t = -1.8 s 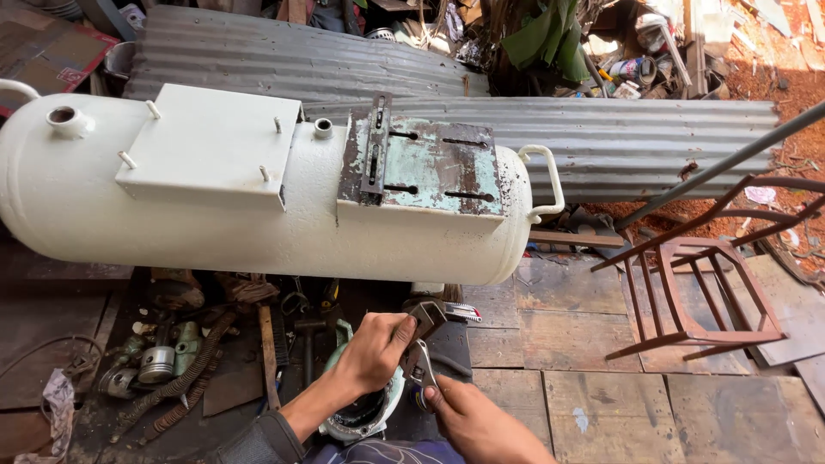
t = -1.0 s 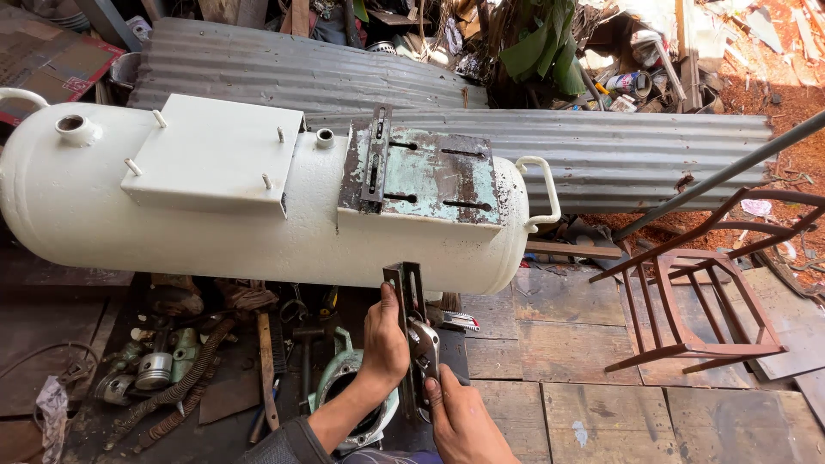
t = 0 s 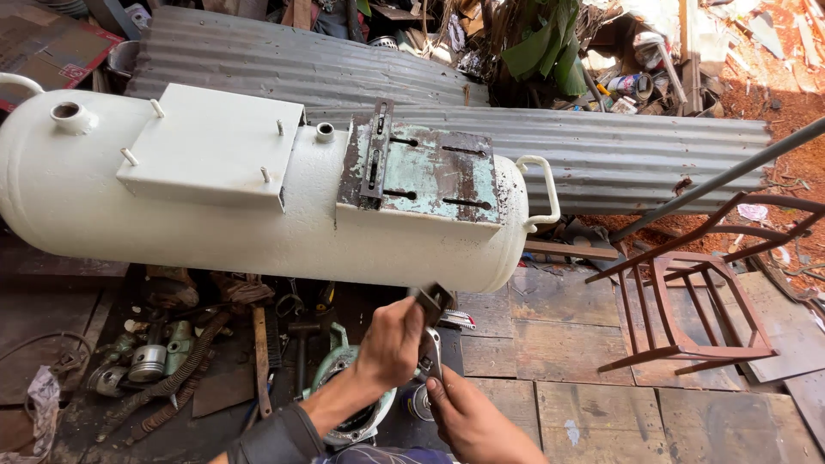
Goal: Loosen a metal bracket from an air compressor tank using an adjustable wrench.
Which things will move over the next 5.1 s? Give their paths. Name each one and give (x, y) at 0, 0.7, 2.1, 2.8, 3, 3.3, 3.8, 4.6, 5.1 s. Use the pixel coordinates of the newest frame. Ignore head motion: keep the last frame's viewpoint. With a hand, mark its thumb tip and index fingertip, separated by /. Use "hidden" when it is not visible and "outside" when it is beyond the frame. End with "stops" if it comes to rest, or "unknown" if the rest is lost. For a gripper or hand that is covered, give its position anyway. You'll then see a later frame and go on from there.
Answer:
slotted metal channel bracket: (415, 327) (393, 343) (398, 342) (401, 337) (407, 336) (406, 369) (366, 324) (387, 351) (386, 350)
silver adjustable wrench: (432, 363) (430, 384) (418, 365) (418, 366) (420, 379) (429, 398) (430, 379) (407, 364) (404, 364)
left hand: (420, 306)/(417, 323) (430, 359)/(406, 343) (374, 304)/(405, 329) (393, 308)/(405, 334) (413, 321)/(405, 346) (424, 373)/(402, 369) (375, 314)/(367, 326) (363, 302)/(383, 332) (354, 309)/(394, 325)
right hand: (428, 382)/(421, 385) (427, 397)/(438, 401) (417, 384)/(411, 372) (419, 386)/(412, 400) (420, 396)/(418, 400) (420, 421)/(430, 433) (436, 408)/(434, 414) (411, 384)/(411, 385) (404, 382)/(400, 371)

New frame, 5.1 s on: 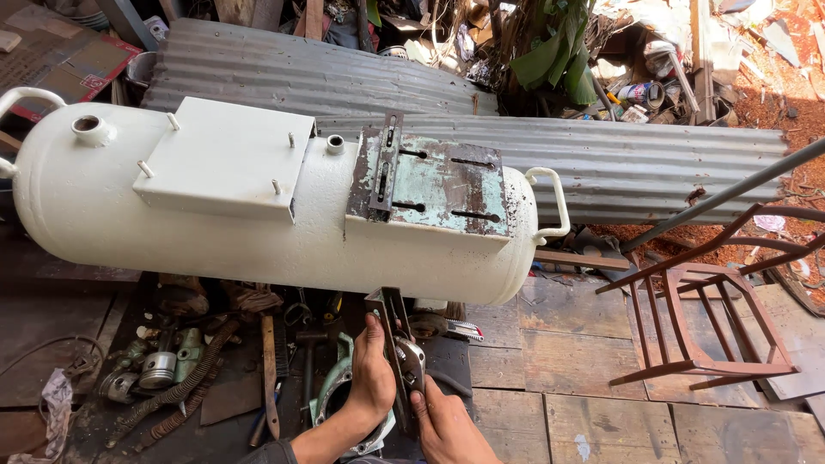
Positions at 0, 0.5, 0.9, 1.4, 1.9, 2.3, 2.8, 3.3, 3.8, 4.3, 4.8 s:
slotted metal channel bracket: (396, 358) (392, 360) (390, 362) (382, 352) (377, 346) (385, 354) (398, 359) (401, 366) stops
silver adjustable wrench: (414, 372) (411, 376) (409, 376) (406, 380) (432, 402) (410, 383) (422, 390) (426, 397) stops
left hand: (364, 317)/(404, 333) (361, 326)/(401, 337) (358, 330)/(403, 345) (341, 316)/(389, 322) (333, 315)/(388, 321) (341, 313)/(395, 327) (365, 323)/(410, 335) (361, 316)/(410, 337) (366, 320)/(404, 331) (369, 317)/(408, 349) (378, 326)/(412, 351)
right hand: (413, 391)/(409, 379) (412, 394)/(405, 377) (411, 397)/(410, 389) (415, 414)/(409, 387) (449, 440)/(434, 422) (423, 418)/(409, 407) (438, 422)/(426, 404) (444, 431)/(429, 411) (451, 429)/(437, 409) (441, 423)/(429, 413) (435, 417)/(425, 414)

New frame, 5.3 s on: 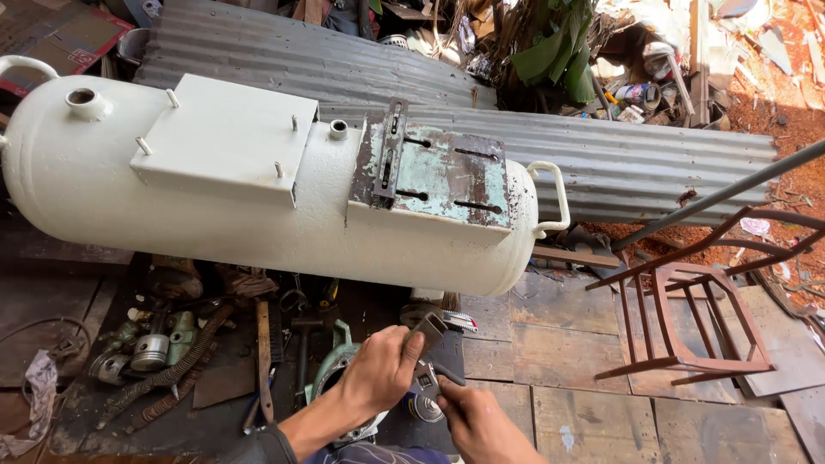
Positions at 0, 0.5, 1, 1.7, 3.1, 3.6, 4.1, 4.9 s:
slotted metal channel bracket: (410, 349) (391, 339) (404, 358) (402, 355) (390, 359) (410, 371) (377, 354) (398, 359)
silver adjustable wrench: (432, 385) (439, 391) (436, 369) (430, 371) (424, 373) (437, 387) (451, 396) (424, 374)
left hand: (421, 334)/(406, 354) (400, 325)/(383, 353) (393, 308)/(399, 334) (384, 313)/(405, 335) (396, 333)/(399, 356) (425, 351)/(405, 374) (380, 318)/(377, 353) (384, 326)/(386, 327)
right hand: (443, 400)/(439, 379) (449, 401)/(464, 416) (444, 389)/(453, 405) (439, 392)/(446, 397) (435, 392)/(443, 401) (447, 394)/(451, 402) (462, 403)/(475, 420) (432, 395)/(439, 396)

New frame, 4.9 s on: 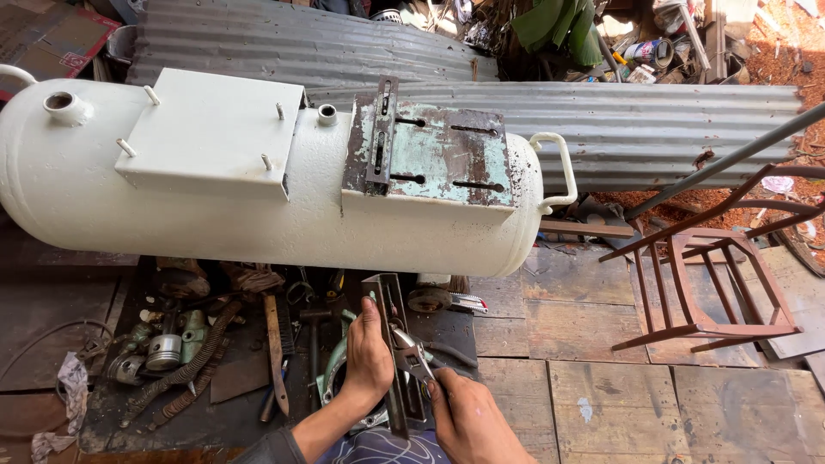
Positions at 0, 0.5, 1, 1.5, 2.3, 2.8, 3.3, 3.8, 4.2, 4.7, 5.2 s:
slotted metal channel bracket: (394, 353) (381, 346) (383, 347) (382, 354) (393, 356) (400, 350) (399, 360) (399, 367) stops
silver adjustable wrench: (420, 367) (409, 365) (409, 364) (407, 369) (428, 366) (436, 378) (443, 369) (446, 368) (448, 379) (444, 373) (438, 379)
left hand: (378, 321)/(382, 321) (342, 328)/(389, 321) (367, 337)/(379, 328) (355, 324)/(387, 332) (387, 313)/(399, 346) (396, 311)/(403, 344) (390, 304)/(400, 341) (398, 308)/(404, 348) (396, 308)/(398, 353) (403, 310)/(406, 343) (404, 314)/(403, 349)
right hand: (430, 388)/(437, 389) (420, 398)/(420, 380) (423, 388)/(418, 373) (416, 388)/(418, 390) (438, 385)/(444, 393) (448, 405)/(450, 387) (461, 398)/(455, 373) (466, 389)/(456, 357) (461, 399)/(458, 371) (454, 398)/(452, 365) (451, 399)/(451, 375)

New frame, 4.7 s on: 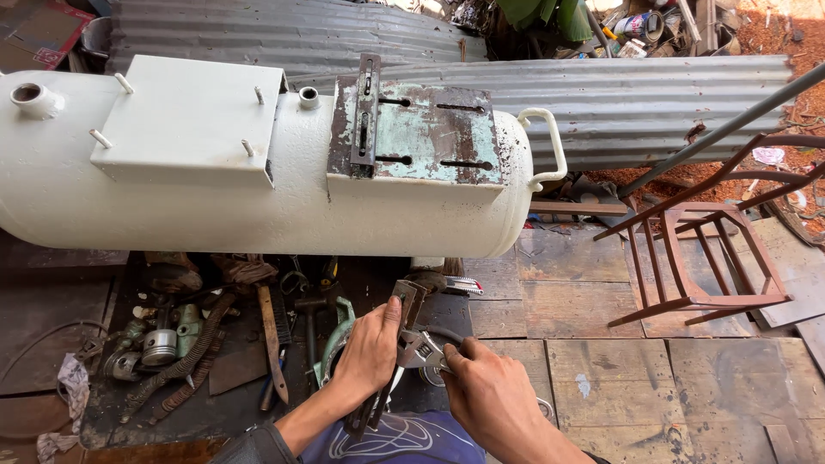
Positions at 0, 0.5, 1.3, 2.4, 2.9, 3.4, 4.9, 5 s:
slotted metal channel bracket: (393, 348) (392, 354) (394, 359) (416, 367) (407, 353) (380, 336) (401, 341) (401, 341)
silver adjustable wrench: (436, 357) (430, 362) (430, 361) (454, 374) (445, 365) (462, 366) (426, 347) (426, 350)
left hand: (393, 295)/(398, 329) (394, 300)/(395, 335) (396, 303)/(397, 344) (435, 351)/(414, 379) (419, 324)/(402, 357) (367, 312)/(363, 286) (369, 292)/(407, 317) (368, 290)/(407, 310)
right hand: (446, 381)/(444, 349) (444, 382)/(443, 359) (442, 384)/(443, 357) (462, 391)/(479, 375) (448, 387)/(472, 378) (469, 385)/(474, 371) (434, 363)/(446, 385) (435, 367)/(445, 391)

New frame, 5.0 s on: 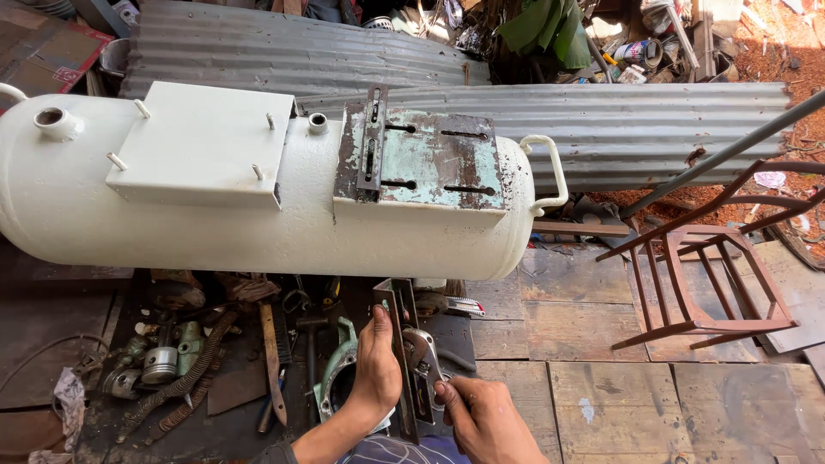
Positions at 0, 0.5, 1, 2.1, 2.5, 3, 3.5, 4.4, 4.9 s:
slotted metal channel bracket: (406, 358) (407, 366) (404, 351) (405, 362) (411, 361) (400, 351) (384, 352) (399, 358) (400, 365)
silver adjustable wrench: (431, 367) (433, 375) (432, 383) (424, 370) (437, 387) (426, 379) (421, 367) (418, 360) (421, 370)
left hand: (374, 306)/(412, 327) (393, 313)/(407, 353) (405, 331)/(397, 358) (369, 306)/(397, 336) (424, 358)/(412, 358) (401, 323)/(396, 351) (349, 293)/(386, 313) (362, 305)/(400, 322) (390, 340)/(383, 314)
right hand: (439, 385)/(450, 410) (443, 391)/(461, 413) (442, 393)/(463, 416) (432, 392)/(438, 402) (444, 401)/(471, 420) (438, 395)/(463, 415) (433, 392)/(445, 403) (428, 383)/(440, 396) (432, 390)/(446, 404)

